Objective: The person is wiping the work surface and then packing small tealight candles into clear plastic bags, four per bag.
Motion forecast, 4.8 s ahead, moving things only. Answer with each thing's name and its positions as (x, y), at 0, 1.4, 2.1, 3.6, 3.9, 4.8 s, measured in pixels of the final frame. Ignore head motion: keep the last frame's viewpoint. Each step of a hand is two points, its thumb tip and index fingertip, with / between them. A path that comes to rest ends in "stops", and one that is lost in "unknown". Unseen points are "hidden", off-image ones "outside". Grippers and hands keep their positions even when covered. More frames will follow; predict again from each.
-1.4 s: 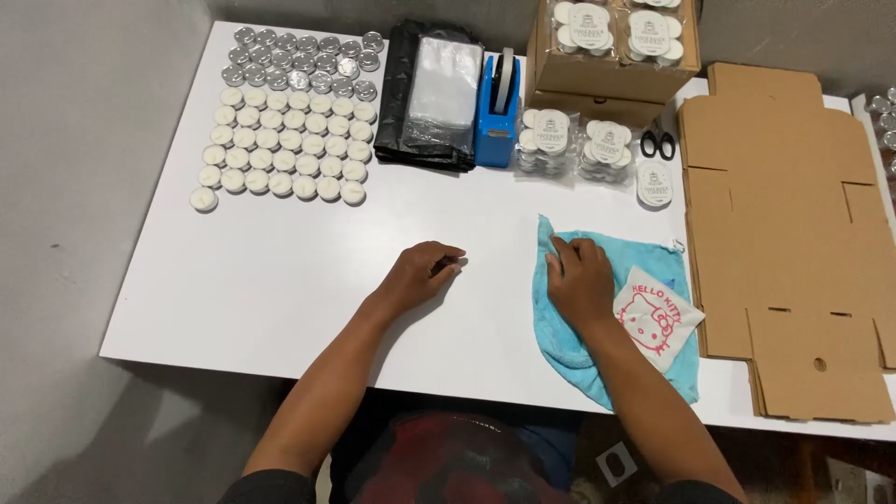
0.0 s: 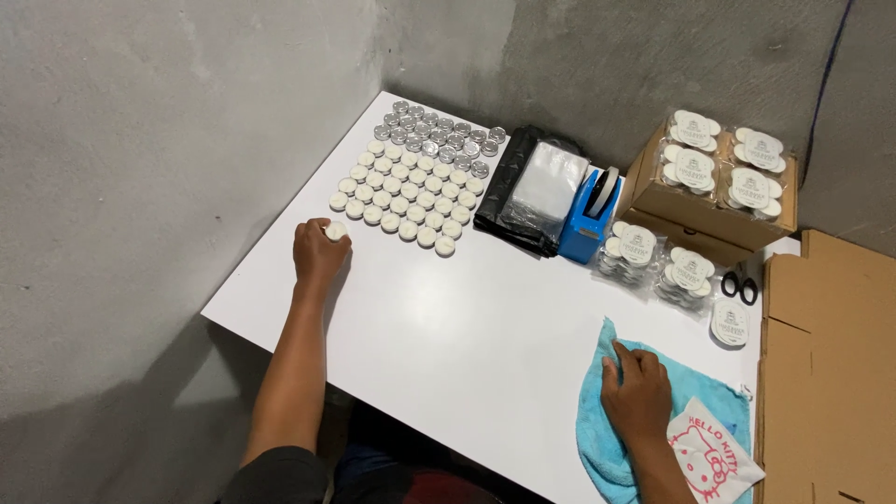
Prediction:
blue Hello Kitty cloth: (664, 424) (658, 420) (650, 403) (652, 412) (647, 409) (670, 434)
white tealight candle: (336, 231) (540, 327) (536, 330) (546, 338) (546, 331) (553, 313)
left hand: (345, 239)/(328, 225) (532, 341)/(533, 320) (536, 346)/(541, 331) (545, 339)/(547, 311) (544, 327)/(545, 316) (551, 324)/(548, 301)
right hand: (608, 363)/(617, 341) (577, 335)/(570, 330) (553, 340)/(547, 322) (567, 334)/(561, 326) (563, 341)/(557, 333) (592, 353)/(590, 345)

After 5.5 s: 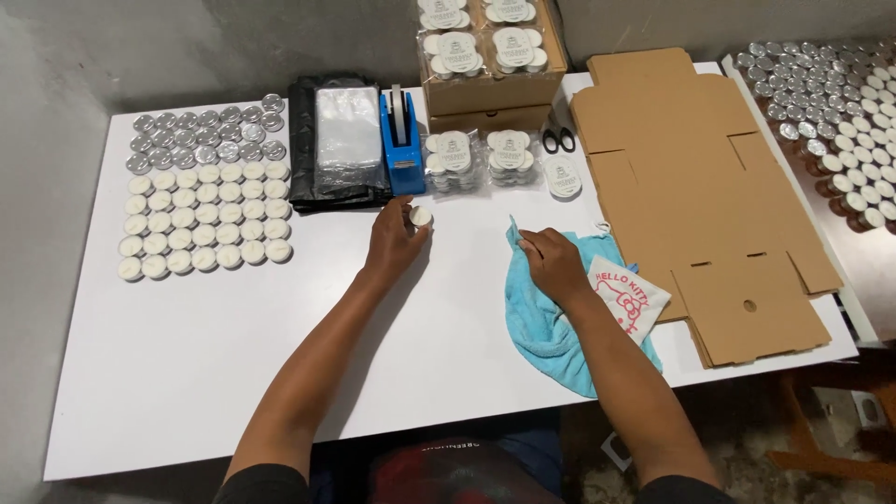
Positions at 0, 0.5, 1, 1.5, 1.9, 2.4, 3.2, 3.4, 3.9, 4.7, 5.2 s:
blue Hello Kitty cloth: (585, 308) (573, 302) (555, 275) (555, 271) (556, 277) (567, 310) (539, 309) (526, 310) (516, 304) stops
white tealight candle: (130, 267) (130, 267) (130, 267) (128, 269) (158, 293) (296, 279) (411, 276) (414, 276) (407, 284) (412, 268) (416, 268)
left hand: (424, 228)/(410, 200) (331, 253)/(316, 236) (132, 291)/(89, 268) (135, 280)/(93, 258) (168, 298)/(132, 280) (296, 295)/(287, 266) (409, 293)/(406, 269) (413, 291)/(410, 270) (405, 301)/(412, 275) (411, 268)/(410, 253) (419, 269)/(414, 254)
right hand: (522, 240)/(520, 235) (521, 239)/(521, 231) (529, 240)/(524, 230) (530, 240)/(525, 231) (525, 243)/(519, 231) (493, 269)/(487, 259) (447, 269)/(439, 264) (435, 279)/(426, 272) (421, 292)/(410, 282) (425, 270)/(420, 263) (423, 277)/(415, 263)

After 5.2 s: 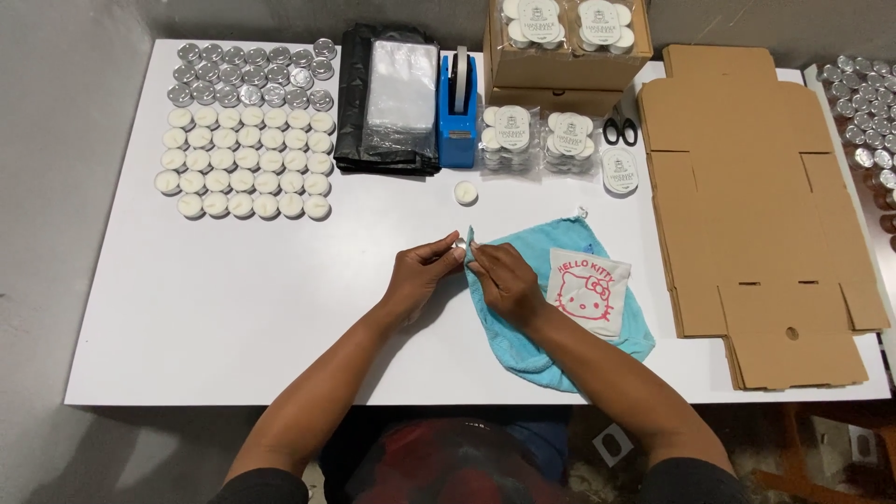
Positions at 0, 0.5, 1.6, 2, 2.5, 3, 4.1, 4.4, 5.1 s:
blue Hello Kitty cloth: (560, 302) (563, 304) (559, 304) (560, 305) (564, 308) (595, 311) (590, 313) (592, 310) (581, 277)
white tealight candle: (461, 248) (465, 265) (460, 257) (462, 270) (460, 252) (433, 193) stops
left hand: (467, 251)/(461, 233) (469, 268)/(473, 242) (470, 263)/(468, 240) (471, 273)/(478, 253) (462, 259)/(460, 237) (433, 202)/(423, 176) (326, 230)/(320, 217) (190, 230)/(155, 202) (202, 216)/(161, 193)
right hand: (471, 260)/(467, 245) (481, 251)/(470, 243) (470, 267)/(464, 252) (477, 263)/(468, 250) (478, 270)/(470, 259) (523, 258)/(518, 249) (521, 257)/(516, 247) (522, 256)/(517, 244) (530, 257)/(521, 241)

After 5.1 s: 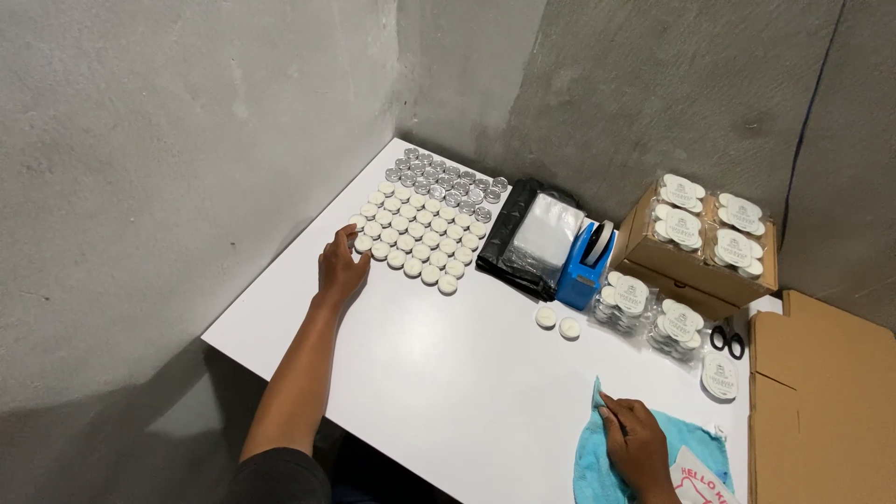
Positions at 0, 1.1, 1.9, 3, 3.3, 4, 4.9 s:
blue Hello Kitty cloth: (652, 459) (658, 501) (642, 483) (628, 467) stops
white tealight candle: (363, 244) (461, 306) (535, 377) (542, 383) (541, 379) (546, 396) (547, 384)
left hand: (368, 255)/(354, 228) (456, 319)/(460, 286) (528, 385)/(539, 364) (541, 385)/(549, 368) (542, 378)/(542, 368) (550, 399)/(556, 383) (551, 388)/(554, 371)
right hand: (606, 414)/(602, 395) (596, 406)/(594, 394) (574, 392)/(568, 381) (559, 390)/(554, 379) stops

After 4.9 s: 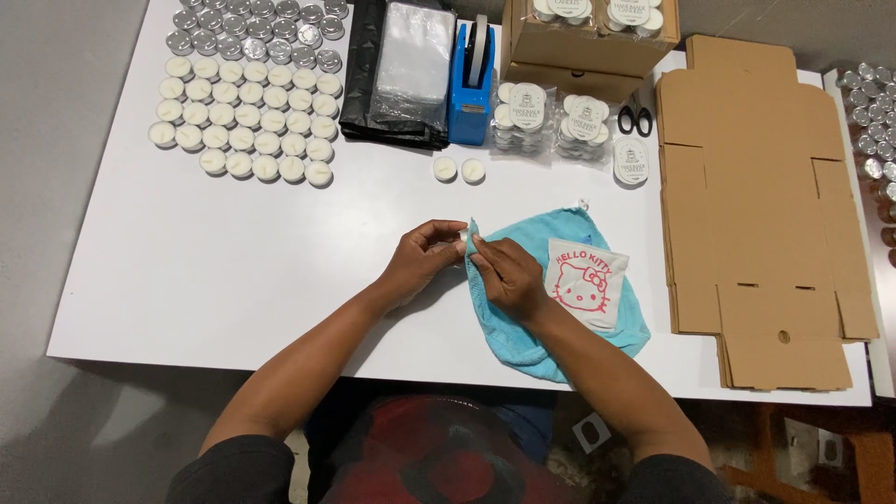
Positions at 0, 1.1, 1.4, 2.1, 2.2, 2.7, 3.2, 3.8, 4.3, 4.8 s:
blue Hello Kitty cloth: (556, 293) (581, 297) (581, 295) (572, 286) (569, 276) (564, 260) (564, 263) (574, 293) stops
white tealight candle: (463, 242) (414, 168) stops
white tealight candle: (213, 162) (213, 162) (213, 162) (213, 162) (213, 162) (213, 162) (211, 162) (242, 196) (360, 204) (452, 230)
left hand: (467, 247)/(467, 226) (416, 181)/(406, 150) (419, 178)/(411, 146) (260, 188)/(253, 167) (222, 192)/(205, 166) (226, 179)/(186, 154) (223, 175)/(187, 151) (250, 203)/(228, 183) (358, 224)/(355, 194) (447, 247)/(453, 221)
right hand: (476, 251)/(470, 235) (520, 237)/(515, 230) (519, 238)/(512, 231) (521, 243)/(515, 230) (520, 241)/(515, 228) (522, 239)/(516, 227) (521, 240)/(515, 228) (516, 245)/(509, 233) (507, 243)/(501, 237) (496, 236)/(486, 226)

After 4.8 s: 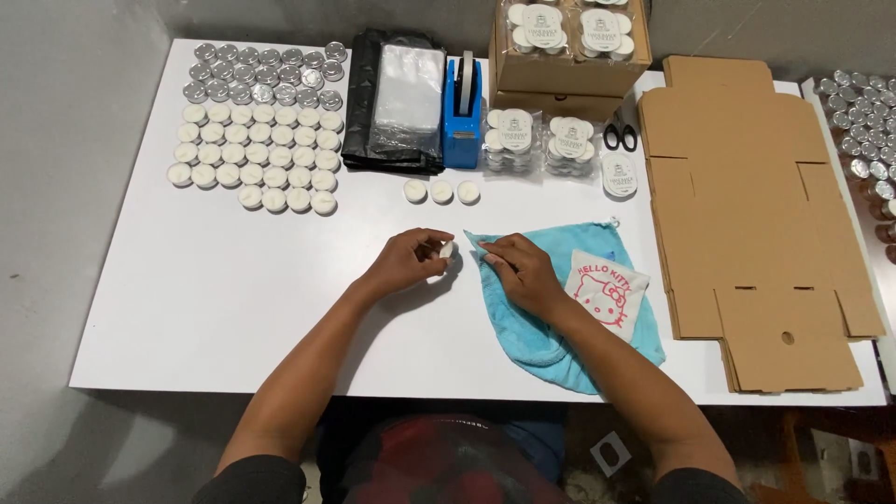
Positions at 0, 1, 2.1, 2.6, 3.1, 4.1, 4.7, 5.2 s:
blue Hello Kitty cloth: (573, 307) (556, 298) (551, 297) (557, 299) (553, 299) (558, 302) (562, 305) (576, 312)
white tealight candle: (448, 251) (454, 264) (458, 258) (461, 266) (455, 249) (460, 255) (401, 209) (385, 197)
left hand: (444, 266)/(448, 241) (454, 273)/(448, 233) (465, 257)/(463, 243) (461, 260)/(467, 253) (454, 252)/(452, 236) (457, 260)/(457, 240) (406, 225)/(391, 196) (392, 204)/(382, 180)
right hand: (490, 253)/(480, 244) (471, 250)/(459, 243) (468, 261)/(463, 249) (475, 247)/(464, 242) (468, 265)/(463, 260) (478, 254)/(469, 251) (493, 264)/(486, 263) (509, 258)/(501, 257)

